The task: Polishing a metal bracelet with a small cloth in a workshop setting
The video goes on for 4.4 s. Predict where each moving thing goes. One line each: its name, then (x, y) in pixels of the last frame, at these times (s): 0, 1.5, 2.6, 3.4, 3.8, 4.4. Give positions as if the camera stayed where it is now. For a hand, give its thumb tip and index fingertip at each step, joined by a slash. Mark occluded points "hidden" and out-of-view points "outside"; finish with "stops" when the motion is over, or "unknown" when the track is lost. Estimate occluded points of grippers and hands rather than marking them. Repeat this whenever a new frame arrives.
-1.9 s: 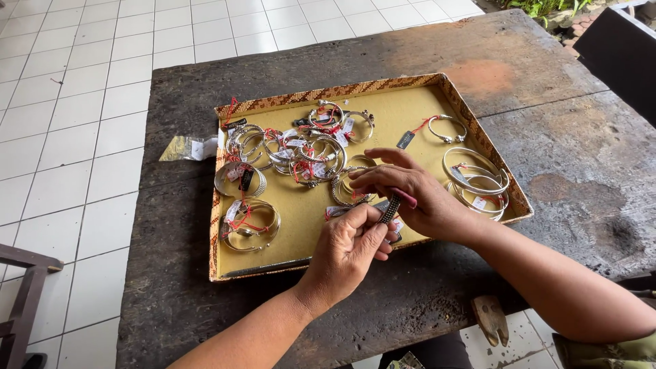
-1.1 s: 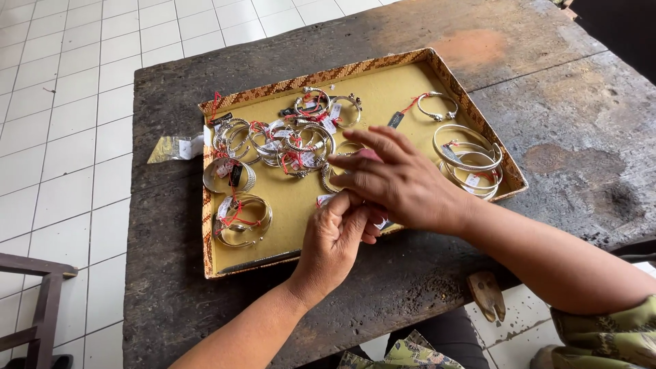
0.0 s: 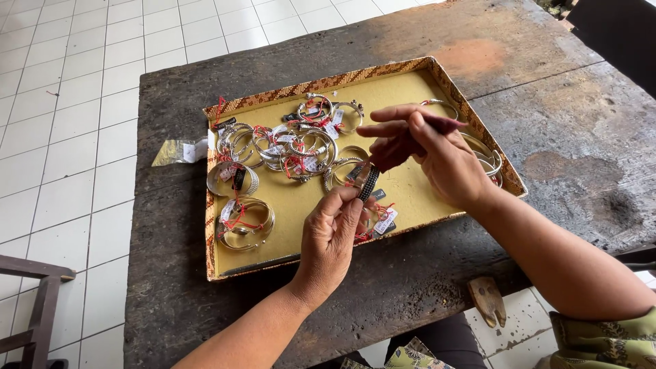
studded silver cuff bracelet: (367, 184) hidden (360, 183) (347, 178) (357, 188) (364, 187)
small maroon polishing cloth: (408, 140) (372, 217) (391, 152) (365, 161) (371, 182) (357, 180)
left hand: (357, 201)/(368, 202) (363, 208)/(374, 220) (354, 198)/(370, 204) (343, 196)/(361, 201) (354, 202)/(368, 209) (366, 208)/(374, 217)
right hand: (413, 116)/(373, 113) (345, 206)/(325, 181) (405, 113)/(365, 129) (364, 165)/(339, 145) (363, 181)/(344, 167) (365, 172)/(348, 165)

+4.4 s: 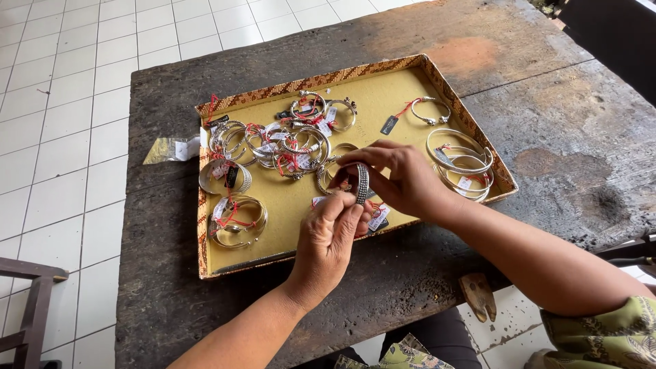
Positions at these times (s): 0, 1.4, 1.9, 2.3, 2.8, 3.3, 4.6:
studded silver cuff bracelet: (357, 183) hidden (359, 179) (357, 183) (342, 170) (333, 170) (356, 177)
small maroon polishing cloth: (351, 176) hidden (352, 170) (360, 177) (371, 186) (367, 172) (351, 154)
left hand: (359, 204)/(367, 213) (354, 198)/(364, 209) (363, 201)/(365, 203) (356, 200)/(362, 207) (337, 188)/(349, 198) (330, 185)/(342, 194) (359, 199)/(373, 212)
right hand: (358, 169)/(341, 161) (349, 181)/(334, 174) (354, 163)/(346, 156) (359, 161)/(342, 155) (357, 168)/(344, 150) (382, 180)/(370, 173) (357, 159)/(348, 149)

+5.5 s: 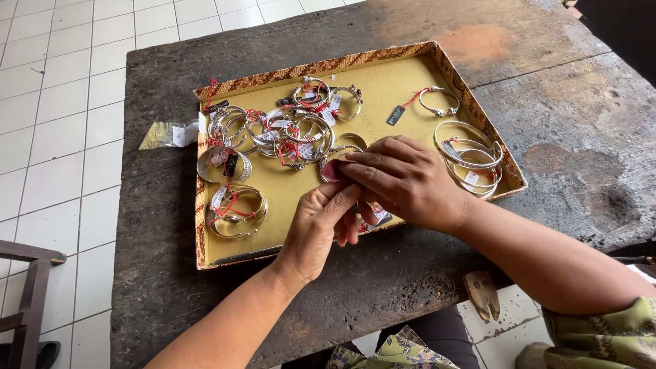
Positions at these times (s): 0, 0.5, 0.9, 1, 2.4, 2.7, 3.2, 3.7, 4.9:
studded silver cuff bracelet: (369, 166) (372, 165) (356, 185) (356, 183) (346, 167) (351, 171) (367, 248) (368, 253) (389, 285)
small maroon polishing cloth: (335, 170) (350, 156) (345, 165) (344, 161) (369, 133) (364, 142) (389, 252) (381, 257) (383, 247)
left hand: (357, 184)/(370, 200) (356, 182)/(346, 170) (366, 197)/(355, 181) (368, 199)/(361, 185) (361, 185)/(357, 167) (366, 192)/(356, 166) (387, 281)/(387, 271) (381, 288)/(385, 284) (392, 296)/(393, 281)
right hand: (353, 178)/(342, 170) (347, 164)/(344, 158) (363, 163)/(350, 163) (362, 161)/(350, 160) (367, 143)/(361, 137) (372, 156)/(372, 145) (388, 271)/(393, 257) (375, 269)/(384, 264) (387, 255)/(395, 253)

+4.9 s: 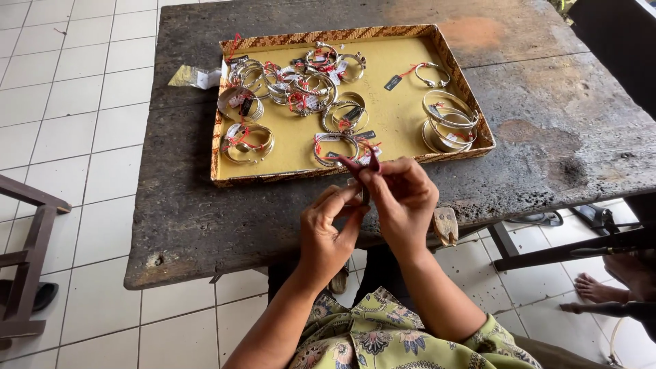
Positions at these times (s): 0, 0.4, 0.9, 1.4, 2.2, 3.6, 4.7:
studded silver cuff bracelet: (364, 193) (361, 193) (353, 193) (342, 172) (344, 177) (343, 189) (340, 179)
small maroon polishing cloth: (363, 166) (357, 161) (353, 165) (355, 175) (358, 182) (344, 169) (357, 178)
left hand: (366, 203)/(367, 188) (364, 202)/(363, 185) (356, 202)/(356, 183) (353, 198)/(352, 181) (348, 205)/(349, 188) (344, 205)/(341, 181) (348, 206)/(347, 187)
right hand: (365, 172)/(372, 172) (360, 168)/(368, 168) (354, 179)/(360, 178) (349, 190)/(357, 189) (356, 192)/(360, 191) (350, 179)/(358, 181) (358, 183)/(366, 187)

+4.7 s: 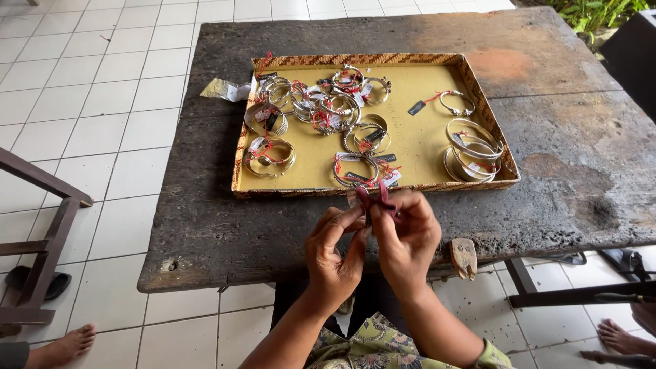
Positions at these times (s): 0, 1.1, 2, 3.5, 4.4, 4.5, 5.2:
small maroon polishing cloth: (377, 200) (375, 211) (375, 203) (400, 191) (381, 219) (376, 209) (377, 213)
left hand: (365, 227)/(366, 208) (360, 227)/(355, 207) (364, 224)/(364, 217) (380, 234)/(391, 223) (367, 230)/(370, 218) (363, 224)/(366, 220) (359, 224)/(358, 213)
right hand: (377, 205)/(385, 210) (369, 221)/(379, 225) (372, 211)/(380, 212) (395, 195)/(407, 199) (371, 228)/(383, 230) (371, 219)/(380, 221) (366, 222)/(372, 223)

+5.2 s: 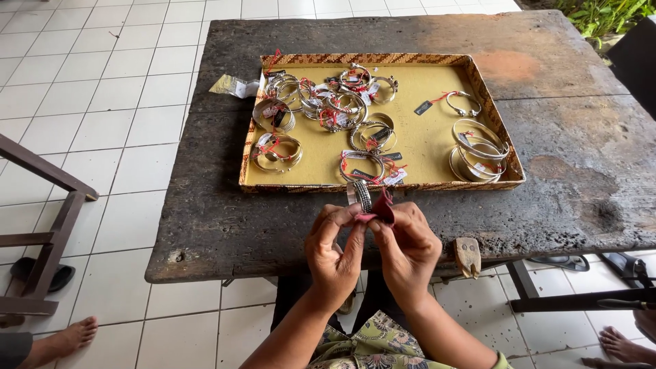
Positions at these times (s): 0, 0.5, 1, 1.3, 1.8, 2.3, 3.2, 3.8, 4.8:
small maroon polishing cloth: (378, 210) (378, 189) (389, 199) (393, 187) (391, 193) (391, 194) (390, 187) (386, 204) (378, 187)
left hand: (361, 220)/(360, 209) (367, 226)/(367, 203) (367, 225)/(370, 209) (377, 228)/(383, 214) (375, 227)/(379, 214) (371, 227)/(379, 214) (377, 226)/(391, 215) (370, 224)/(373, 212) (366, 219)/(366, 204)
right hand: (368, 219)/(373, 220) (375, 198)/(385, 203) (383, 211)/(394, 221) (391, 198)/(404, 204) (386, 204)/(400, 217) (388, 208)/(396, 214) (395, 197)/(403, 204) (375, 221)/(376, 216) (369, 195)/(381, 199)

